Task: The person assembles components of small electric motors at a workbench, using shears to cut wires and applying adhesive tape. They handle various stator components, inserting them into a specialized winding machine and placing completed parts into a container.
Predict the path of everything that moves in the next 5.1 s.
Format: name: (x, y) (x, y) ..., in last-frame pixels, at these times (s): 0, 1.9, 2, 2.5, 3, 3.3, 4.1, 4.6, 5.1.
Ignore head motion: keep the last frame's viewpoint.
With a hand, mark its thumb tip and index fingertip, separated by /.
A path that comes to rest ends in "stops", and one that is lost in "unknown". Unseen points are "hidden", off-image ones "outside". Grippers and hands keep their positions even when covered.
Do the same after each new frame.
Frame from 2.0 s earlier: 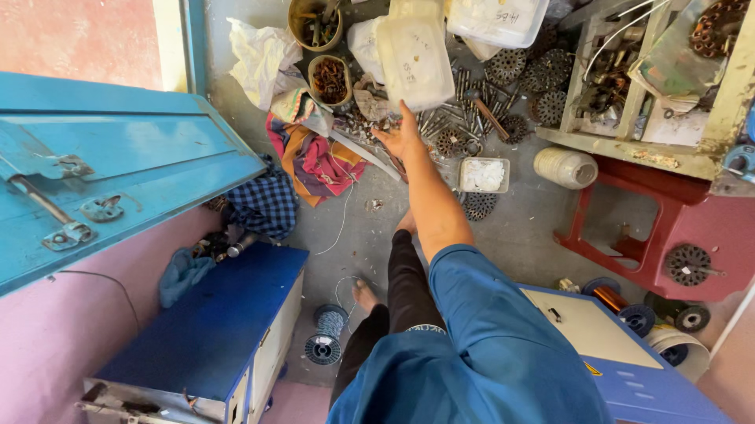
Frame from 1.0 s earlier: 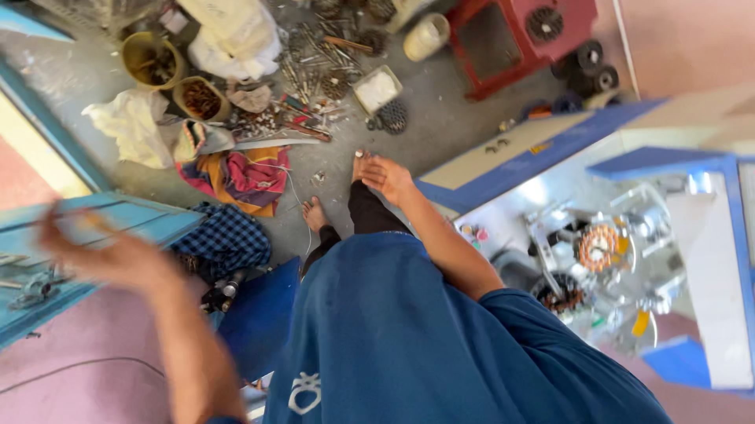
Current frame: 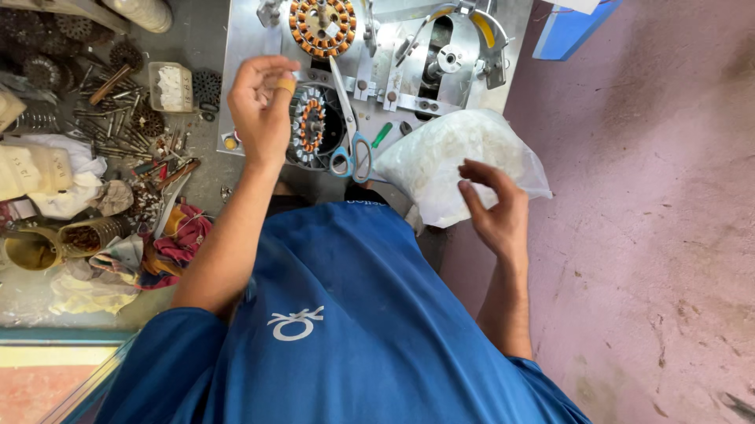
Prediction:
blue-handled scissors: (350, 130) (545, 139) (551, 136) (541, 144) stops
right hand: (460, 182)/(467, 161) (499, 166)/(517, 147) (499, 162)/(517, 142) (512, 45)/(521, 26) (466, 4)/outside (479, 31)/(464, 22) (497, 122)/(511, 96) (488, 173)/(485, 166) (492, 160)/(488, 151)

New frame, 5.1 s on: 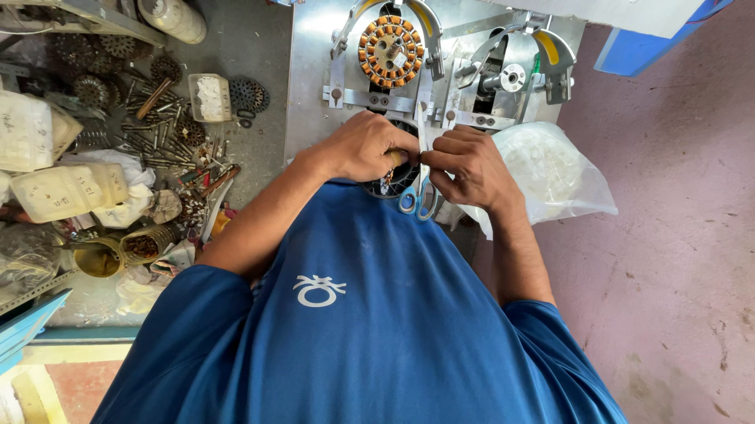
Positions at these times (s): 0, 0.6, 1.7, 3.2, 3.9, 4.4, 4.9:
blue-handled scissors: (422, 177) (422, 177) (431, 158) (430, 153) (372, 121) stops
thin metal hex key: hidden hidden (336, 141) (331, 185) (379, 162) (388, 125) (385, 116)
left hand: (404, 161)/(417, 158) (382, 110)/(384, 70) (320, 123)/(315, 128) (341, 146)/(344, 143) (375, 137)/(375, 133) (380, 98)/(378, 89) (376, 99)/(372, 83)
right hand: (435, 169)/(426, 162) (418, 47)/(413, 37) (432, 138)/(421, 143) (420, 137)/(411, 129) (382, 181)/(386, 168) (390, 134)/(384, 142) (389, 123)/(383, 137)

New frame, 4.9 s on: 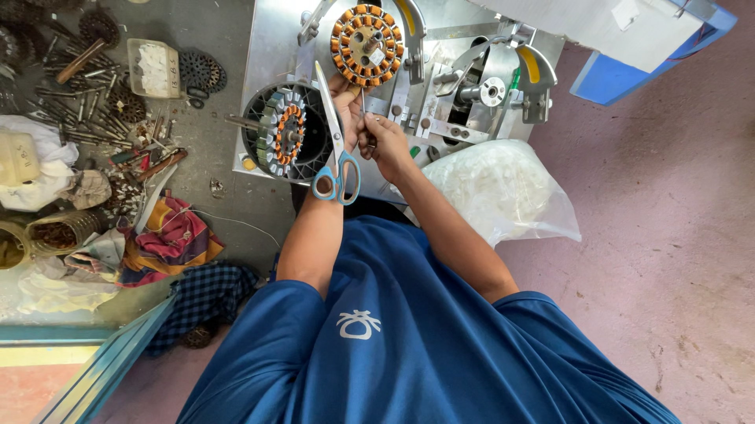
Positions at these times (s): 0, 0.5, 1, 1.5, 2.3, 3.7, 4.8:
fully wound copper stator: (367, 46) (367, 46) (367, 46) (367, 46) (367, 46) (317, 7) (468, 200)
partly wound stator with grey teeth: (283, 132) (283, 132) (283, 132) (283, 132) (283, 132) (111, 118) (231, 54)
thin metal hex key: (363, 108) (364, 109) (368, 107) (365, 114) (378, 166) (282, 102) (282, 102)
left hand: (355, 88)/(351, 70) (363, 89)/(364, 78) (367, 88)/(367, 72) (369, 93)/(371, 79) (354, 203)/(350, 192) (171, 113)/(163, 66) (273, 67)/(226, 12)
right hand: (369, 115)/(363, 130) (370, 115)/(366, 128) (373, 114)/(368, 128) (371, 112)/(369, 123) (394, 175)/(406, 179) outside/(397, 1) (536, 228)/(529, 224)

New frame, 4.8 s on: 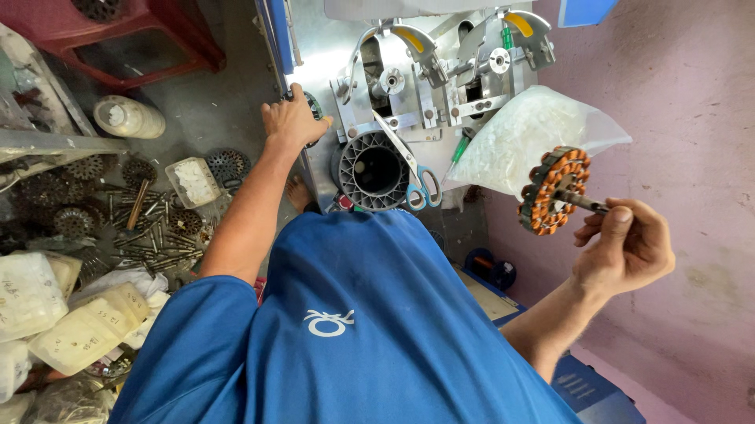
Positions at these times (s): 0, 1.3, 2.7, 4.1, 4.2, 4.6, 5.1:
fully wound copper stator: (554, 191) (366, 147) (361, 203) stops
partly wound stator with grey teeth: (307, 114) (309, 92) (312, 102) (328, 96) (328, 91) (328, 93) (362, 94)
blue-handled scissors: (413, 167) (413, 167) (354, 188) (470, 120) (469, 107) (465, 100) (467, 121)
left hand: (332, 120)/(290, 84) (309, 96)/(293, 72) (315, 116)/(299, 102) (349, 89)/(334, 92) (348, 88)/(333, 90) (350, 94)/(337, 92) (368, 111)/(341, 103)
right hand: (624, 204)/(614, 203) (374, 149)/(377, 142) (329, 174)/(331, 147) (477, 131)/(475, 119) (470, 123)/(469, 116) (466, 117)/(479, 101) (381, 107)/(386, 64)

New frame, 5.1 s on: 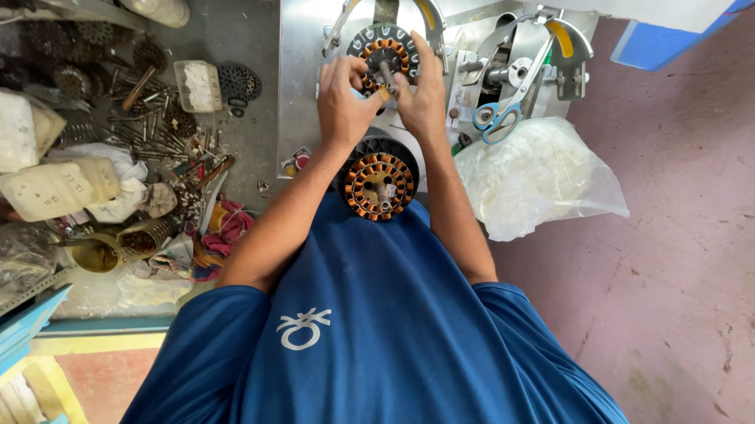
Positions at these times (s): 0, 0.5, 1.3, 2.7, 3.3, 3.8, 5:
partly wound stator with grey teeth: (385, 61) (393, 58) (394, 67) (396, 68) (385, 65) (350, 91) (350, 91)
left hand: (390, 83)/(362, 72) (370, 61)/(362, 46) (386, 73)/(370, 56) (372, 79)/(364, 44) (359, 72)/(350, 40) (340, 80)/(344, 78) (356, 106)/(357, 98)
right hand: (405, 79)/(417, 32) (393, 84)/(402, 84) (386, 96)/(386, 108) (397, 81)/(408, 82) (388, 79)/(396, 70) (407, 135)/(409, 123) (380, 134)/(386, 127)

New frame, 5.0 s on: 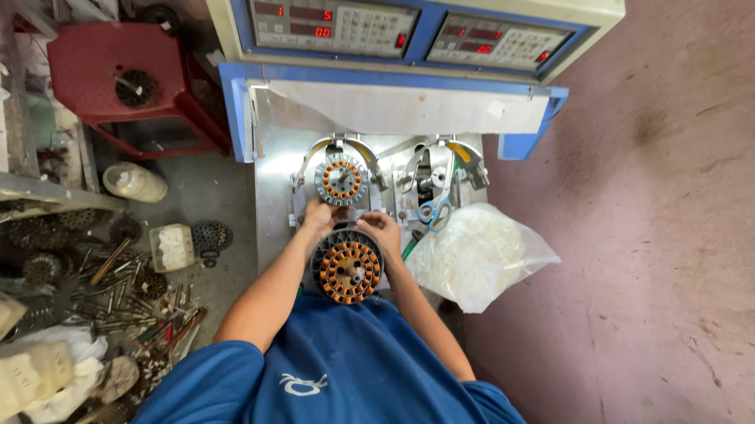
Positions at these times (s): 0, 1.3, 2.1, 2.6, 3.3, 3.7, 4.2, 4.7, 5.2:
right hand: (358, 223)/(364, 218) (358, 230)/(362, 224) (359, 224)/(357, 239) (361, 224)/(355, 233) (356, 230)/(351, 240) (350, 229)/(347, 236) (349, 231)/(351, 240) (354, 227)/(358, 230) (348, 230)/(349, 239)

